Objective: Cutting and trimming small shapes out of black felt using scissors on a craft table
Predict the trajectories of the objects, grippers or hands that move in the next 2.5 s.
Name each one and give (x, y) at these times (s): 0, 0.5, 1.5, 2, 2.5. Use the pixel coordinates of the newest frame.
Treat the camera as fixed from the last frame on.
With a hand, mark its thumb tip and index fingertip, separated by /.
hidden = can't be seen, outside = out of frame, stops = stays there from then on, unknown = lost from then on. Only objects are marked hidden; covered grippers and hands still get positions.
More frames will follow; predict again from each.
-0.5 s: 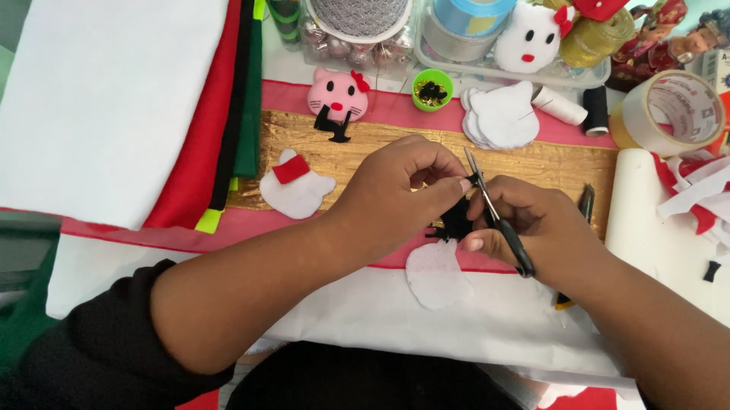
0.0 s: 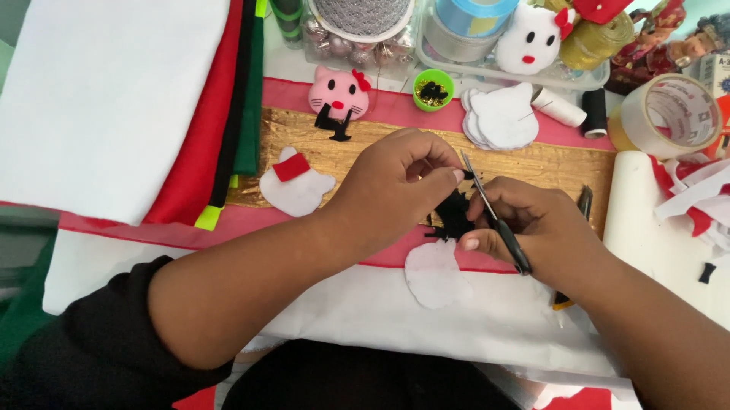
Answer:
black-handled scissors: (493, 218) (492, 216) (525, 193) (526, 186) (561, 190)
tiny black felt piece: (468, 175) (466, 171) (472, 185) (494, 215) (492, 201)
left hand: (452, 173)/(455, 178) (454, 166)/(456, 172) (460, 179)/(460, 185) (477, 205)/(491, 205) (480, 207)/(483, 201)
right hand: (461, 242)/(476, 225) (460, 241)/(477, 225) (478, 214)/(492, 194) (501, 212)/(501, 193) (499, 210)/(534, 186)

